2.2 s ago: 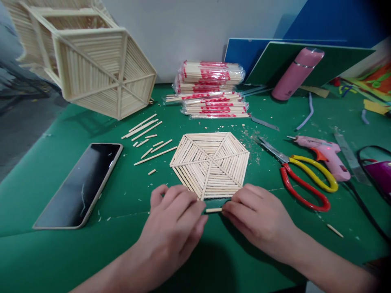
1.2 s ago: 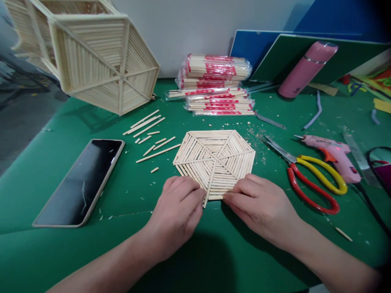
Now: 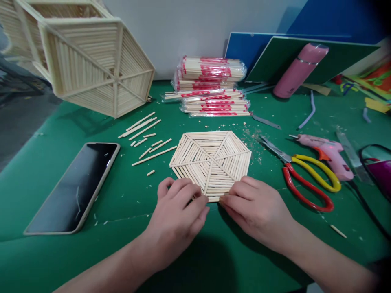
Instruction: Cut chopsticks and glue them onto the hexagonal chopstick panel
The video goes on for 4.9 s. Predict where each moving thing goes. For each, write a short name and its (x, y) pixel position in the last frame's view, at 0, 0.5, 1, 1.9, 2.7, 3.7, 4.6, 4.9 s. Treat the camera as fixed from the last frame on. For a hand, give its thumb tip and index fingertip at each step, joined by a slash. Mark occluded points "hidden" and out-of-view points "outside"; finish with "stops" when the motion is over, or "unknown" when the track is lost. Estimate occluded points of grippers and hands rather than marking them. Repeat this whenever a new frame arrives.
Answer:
cut wooden chopstick piece: (216, 199) (228, 197) stops
right hand: (225, 203)/(220, 203) (256, 197)/(249, 197) (254, 198)/(248, 200) (256, 197)/(253, 202) (254, 196)/(254, 203) (254, 195)/(252, 201) (256, 195)/(254, 196) (254, 195)/(249, 193)

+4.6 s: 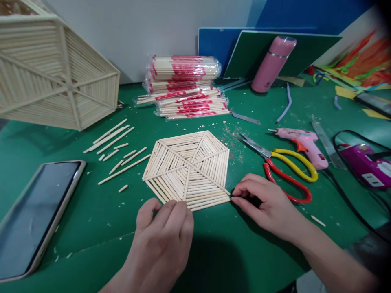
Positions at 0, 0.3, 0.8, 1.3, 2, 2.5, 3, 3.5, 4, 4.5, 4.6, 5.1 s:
left hand: (178, 220)/(188, 217) (176, 219)/(188, 221) (181, 224)/(185, 220) (180, 223)/(184, 215) (184, 223)/(186, 219) (181, 223)/(184, 220) (182, 222)/(186, 221) (160, 225)/(166, 206) (174, 228)/(182, 213) (179, 231)/(184, 215) (163, 225)/(171, 210) (107, 175)/(109, 184)
right hand: (237, 199)/(235, 201) (234, 200)/(230, 197) (235, 200)/(230, 199) (235, 202)/(229, 199) (235, 201)/(227, 199) (234, 200)/(228, 198) (233, 201)/(227, 198) (237, 203)/(229, 197) (236, 206)/(230, 203) (236, 209)/(231, 203) (238, 208)/(233, 200) (244, 203)/(237, 196)

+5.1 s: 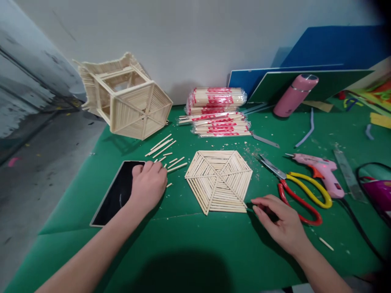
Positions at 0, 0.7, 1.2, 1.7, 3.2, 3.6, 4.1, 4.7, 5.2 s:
long wooden chopstick piece: (171, 169) (225, 222) (228, 215) (228, 214) (231, 222) (232, 216) (228, 214) stops
left hand: (166, 174)/(165, 179) (213, 221)/(215, 226) (200, 209)/(205, 209) (205, 215)/(211, 213) (221, 223)/(222, 226) (201, 212)/(207, 209) (205, 216)/(210, 210) (206, 214)/(210, 211) (212, 214)/(214, 216)
right hand: (258, 211)/(252, 205) (247, 223)/(240, 218) (249, 219)/(244, 215) (248, 219)/(243, 214) (252, 222)/(244, 217) (249, 218)/(242, 214) (244, 217)/(236, 214) stops

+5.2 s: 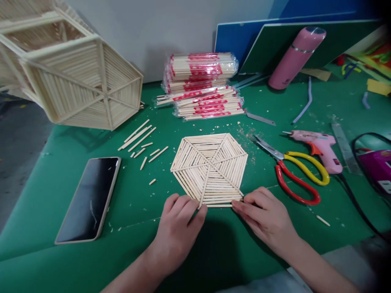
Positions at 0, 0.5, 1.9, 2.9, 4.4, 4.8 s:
left hand: (203, 211)/(207, 212) (203, 213)/(206, 211) (203, 212)/(205, 215) (197, 209)/(200, 207) (198, 208)/(203, 213) (199, 211)/(203, 213)
right hand: (239, 208)/(233, 208) (240, 208)/(233, 208) (252, 204)/(246, 201) (251, 204)/(245, 203) stops

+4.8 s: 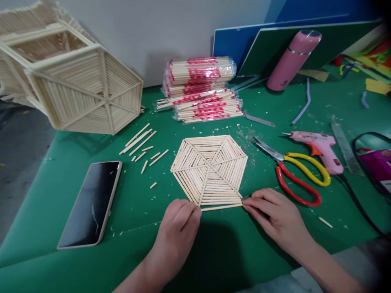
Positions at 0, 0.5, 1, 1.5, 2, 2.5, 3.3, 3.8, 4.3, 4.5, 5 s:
long wooden chopstick piece: (222, 207) (221, 207) (220, 207) (221, 207) (221, 207) (221, 207) (220, 206) (220, 206) (238, 203) stops
left hand: (200, 214)/(204, 216) (198, 213)/(202, 212) (194, 212)/(200, 212) (195, 214)/(200, 210) (196, 214)/(202, 214) (196, 214)/(202, 213) (196, 213)/(201, 210) (196, 213)/(201, 213) (240, 211)/(243, 208) (239, 208)/(241, 206) (239, 207)/(241, 209)

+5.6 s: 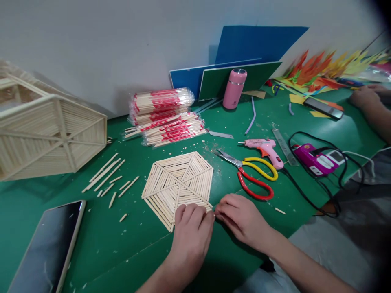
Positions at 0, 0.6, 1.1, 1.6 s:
long wooden chopstick piece: (213, 215) (188, 216) (162, 218) (159, 223)
scissors with red and yellow handles: (248, 171) (248, 171) (249, 171) (249, 189)
left hand: (212, 218)/(215, 216) (195, 215)/(201, 211) (167, 190)/(170, 192) (164, 181)/(169, 183)
right hand: (219, 215)/(216, 217) (272, 162)/(273, 154) (259, 172)/(256, 167) (251, 194)/(238, 182)

